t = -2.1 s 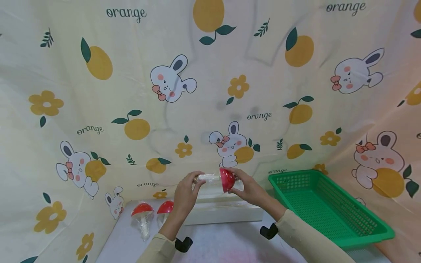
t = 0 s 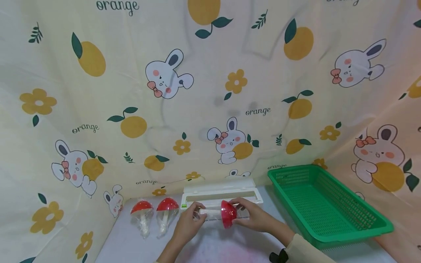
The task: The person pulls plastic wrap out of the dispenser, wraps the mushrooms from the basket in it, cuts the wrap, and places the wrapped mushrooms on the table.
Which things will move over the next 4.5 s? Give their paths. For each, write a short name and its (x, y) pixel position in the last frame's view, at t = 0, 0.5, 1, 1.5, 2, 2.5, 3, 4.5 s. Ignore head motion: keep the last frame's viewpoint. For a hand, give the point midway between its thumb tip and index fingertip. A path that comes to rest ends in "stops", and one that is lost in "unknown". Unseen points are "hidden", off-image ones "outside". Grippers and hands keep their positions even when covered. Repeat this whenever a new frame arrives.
red-capped toy mushroom: (223, 213) (224, 220) (224, 223) (223, 224) (223, 227) (224, 230) (225, 234) (229, 246)
clear plastic wrap sheet: (212, 215) (214, 221) (215, 224) (212, 227) (211, 228) (211, 229) stops
left hand: (210, 212) (211, 224) (213, 229) (212, 230) (198, 219) (191, 210) (192, 207) (195, 203)
right hand: (234, 212) (235, 218) (234, 220) (232, 220) (232, 221) (232, 223) (230, 222) (210, 194)

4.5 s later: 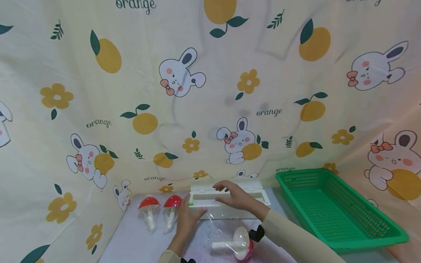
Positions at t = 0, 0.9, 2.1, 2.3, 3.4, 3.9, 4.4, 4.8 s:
small green cutter slider: (191, 205) (191, 205) (192, 203) (191, 203) (191, 204) (195, 203) (202, 203) (217, 203)
right hand: (218, 193) (208, 191) (199, 202) (198, 202) (197, 203) (202, 203) (208, 204) (222, 203)

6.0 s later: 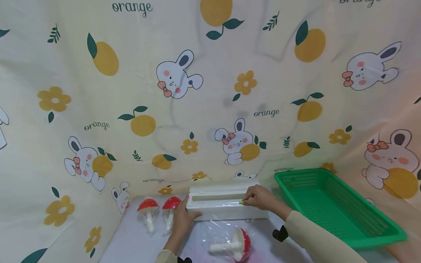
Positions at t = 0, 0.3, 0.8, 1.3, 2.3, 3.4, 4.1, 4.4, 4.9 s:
clear plastic wrap sheet: (223, 230) (223, 230) (223, 230) (223, 230) (223, 230) (233, 223) (229, 223) (230, 226) (233, 230)
small green cutter slider: (241, 202) (254, 202) (261, 202) (265, 201) stops
left hand: (198, 204) (198, 204) (198, 204) (198, 204) (200, 205) (203, 211) (205, 218) (207, 227) (209, 236)
right hand: (247, 204) (259, 203) (267, 204) (271, 204) (269, 203) (263, 207) (269, 220) (272, 230) (271, 243)

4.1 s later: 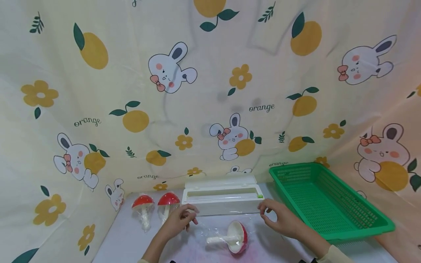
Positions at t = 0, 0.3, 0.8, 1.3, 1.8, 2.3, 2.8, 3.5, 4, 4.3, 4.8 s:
red-capped toy mushroom: (233, 238) (233, 238) (233, 238) (233, 238) (234, 237) (234, 238) (233, 237) (232, 235) (231, 232) (231, 230) (231, 224)
clear plastic wrap sheet: (222, 228) (222, 231) (222, 234) (222, 237) (222, 237) (224, 239) (223, 238) (223, 237) (222, 234) (222, 233) (222, 226)
left hand: (201, 213) (202, 222) (205, 232) (213, 236) (224, 233) (227, 237) (226, 235) (225, 241) (222, 233) (221, 232) (219, 224)
right hand: (264, 214) (267, 224) (266, 237) (259, 233) (252, 229) (250, 232) (248, 232) (247, 231) (246, 225) (245, 224) (243, 217)

